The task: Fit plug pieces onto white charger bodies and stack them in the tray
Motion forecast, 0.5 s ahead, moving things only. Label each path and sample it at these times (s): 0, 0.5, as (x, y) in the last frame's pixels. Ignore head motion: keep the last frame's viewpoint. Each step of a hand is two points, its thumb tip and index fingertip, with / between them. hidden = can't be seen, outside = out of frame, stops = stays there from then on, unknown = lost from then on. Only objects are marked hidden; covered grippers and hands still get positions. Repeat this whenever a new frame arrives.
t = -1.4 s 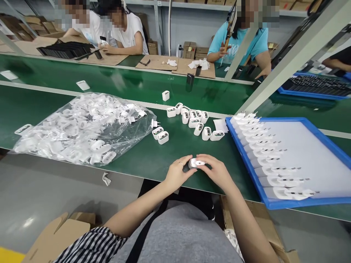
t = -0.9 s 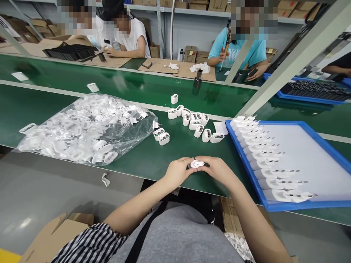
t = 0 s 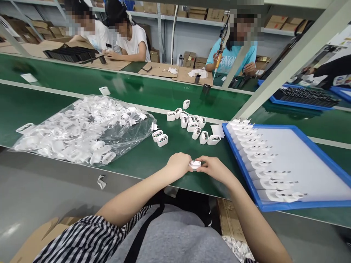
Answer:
white charger body: (195, 165) (198, 173)
white plug piece: (195, 163) (199, 171)
left hand: (191, 170)/(190, 166) (196, 176)/(196, 173)
right hand: (197, 169)/(193, 163) (202, 176)/(197, 170)

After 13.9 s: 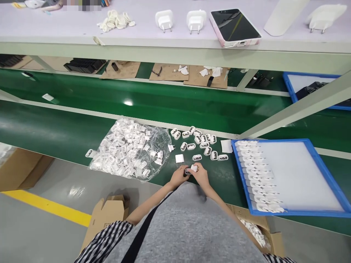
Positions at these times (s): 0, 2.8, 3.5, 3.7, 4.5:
white charger body: (188, 171) hidden (201, 166) stops
left hand: (187, 175)/(189, 168) (173, 164)/(172, 154) (182, 169)/(182, 163) (182, 173)/(181, 162) (179, 170)/(179, 165)

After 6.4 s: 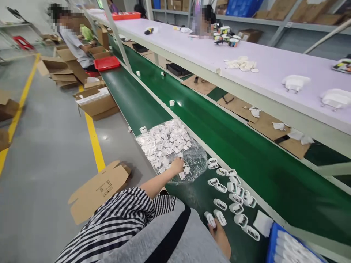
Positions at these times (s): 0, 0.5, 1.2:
white charger body: hidden (214, 213) (220, 216)
left hand: (185, 168)/(185, 160) (187, 170)/(190, 164) (217, 188)/(217, 179)

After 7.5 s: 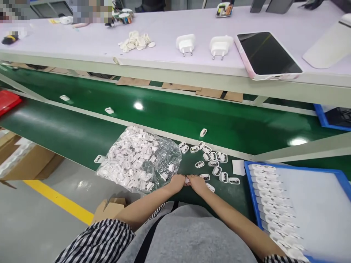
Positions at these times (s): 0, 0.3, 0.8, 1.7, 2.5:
white charger body: (210, 188) (210, 188) (209, 186) (239, 191) (243, 195)
white charger body: (204, 195) (205, 193) (205, 192) (240, 199) (244, 203)
white charger body: (187, 180) (187, 179) (198, 182) (236, 207) (242, 211)
left hand: (185, 182)/(184, 180) (185, 182)/(187, 178) (195, 185)/(199, 181) unknown
right hand: (189, 181)/(187, 177) (196, 180)/(193, 172) (204, 198)/(210, 181) (243, 214)/(247, 194) unknown

